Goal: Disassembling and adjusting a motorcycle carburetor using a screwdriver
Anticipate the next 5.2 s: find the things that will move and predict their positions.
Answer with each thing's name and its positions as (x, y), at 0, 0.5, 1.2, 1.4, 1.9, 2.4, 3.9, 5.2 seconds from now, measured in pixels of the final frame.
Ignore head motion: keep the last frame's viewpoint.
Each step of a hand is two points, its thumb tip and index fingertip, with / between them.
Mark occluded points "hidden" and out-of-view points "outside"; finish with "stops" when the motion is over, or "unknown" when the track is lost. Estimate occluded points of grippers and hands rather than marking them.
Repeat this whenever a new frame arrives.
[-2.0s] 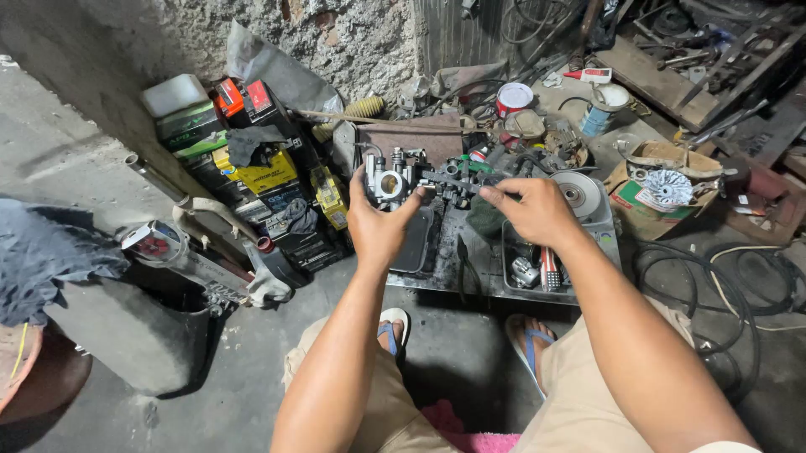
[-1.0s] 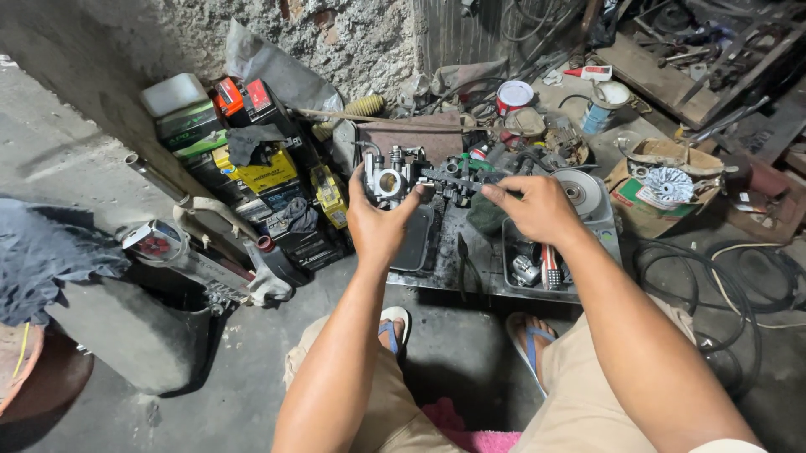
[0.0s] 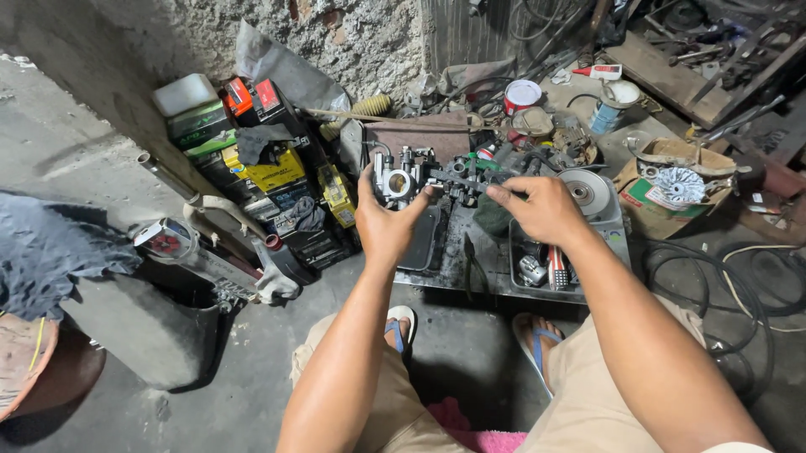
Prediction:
right hand: (494, 191)/(502, 203) (495, 193)/(501, 205) (494, 194)/(499, 205) (494, 193)/(500, 207) (492, 195)/(499, 207) (490, 196)/(496, 210) (490, 196)/(496, 210) (483, 199)/(488, 215)

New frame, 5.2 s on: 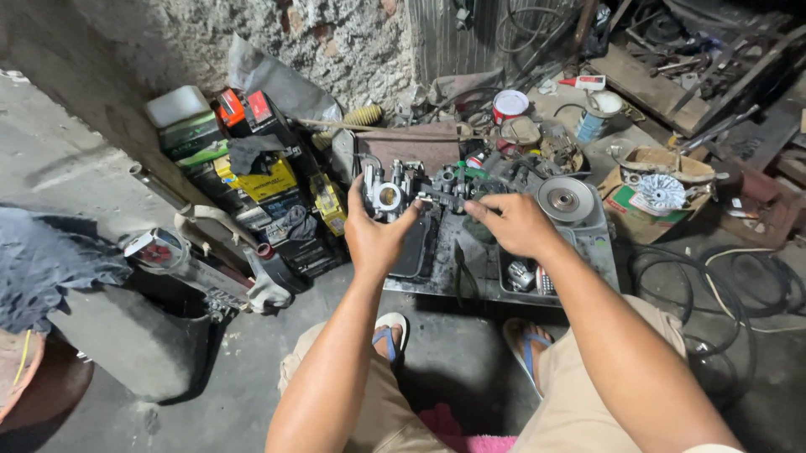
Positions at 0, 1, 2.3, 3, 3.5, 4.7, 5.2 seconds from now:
left hand: (422, 201)/(363, 173) (420, 200)/(361, 174) (423, 198)/(366, 176) (416, 196)/(363, 177) (410, 193)/(360, 179) (412, 195)/(364, 183) (399, 191)/(358, 186)

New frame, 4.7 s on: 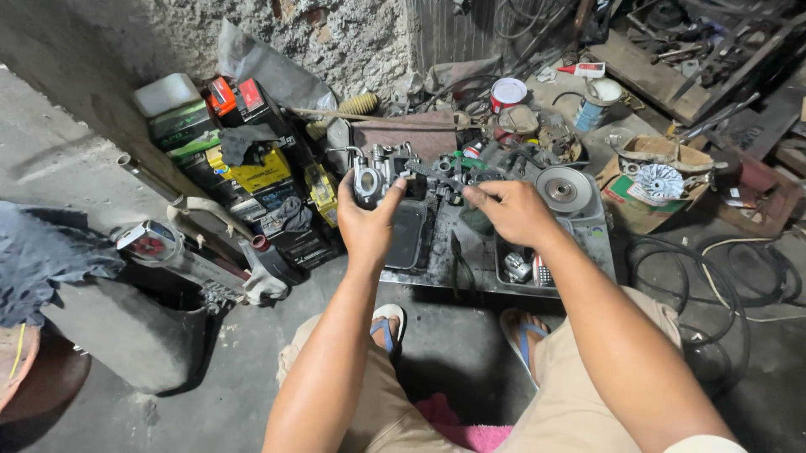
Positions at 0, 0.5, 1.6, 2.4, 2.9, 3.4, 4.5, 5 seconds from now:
left hand: (406, 182)/(357, 170) (393, 177)/(351, 173) (395, 175)/(364, 171) (382, 174)/(364, 176) (378, 169)/(365, 171) (406, 176)/(352, 165) stops

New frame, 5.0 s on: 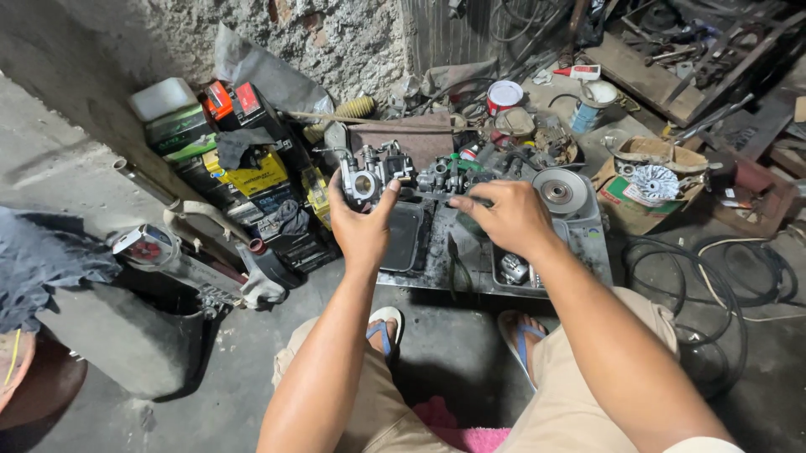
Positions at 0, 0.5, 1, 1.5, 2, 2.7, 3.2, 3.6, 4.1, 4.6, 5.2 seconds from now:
right hand: (456, 202)/(472, 207) (456, 205)/(471, 201) (459, 206)/(470, 203) (461, 207)/(474, 204) (461, 208)/(477, 203) (467, 207)/(486, 201) (472, 202)/(490, 197) (469, 202)/(484, 201) (465, 198)/(477, 201) (464, 199)/(476, 203) (467, 199)/(478, 209)

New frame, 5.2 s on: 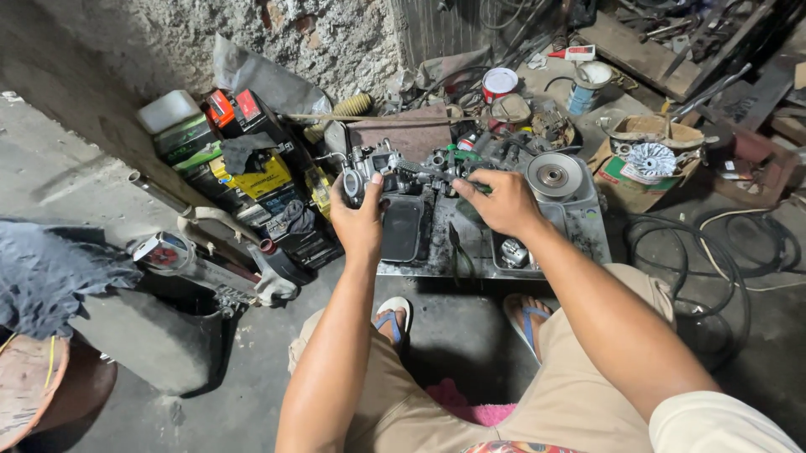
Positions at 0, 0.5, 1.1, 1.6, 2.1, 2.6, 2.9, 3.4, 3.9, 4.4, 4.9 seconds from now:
left hand: (379, 176)/(347, 174) (371, 173)/(342, 174) (369, 174)/(355, 177) (370, 175)/(357, 179) stops

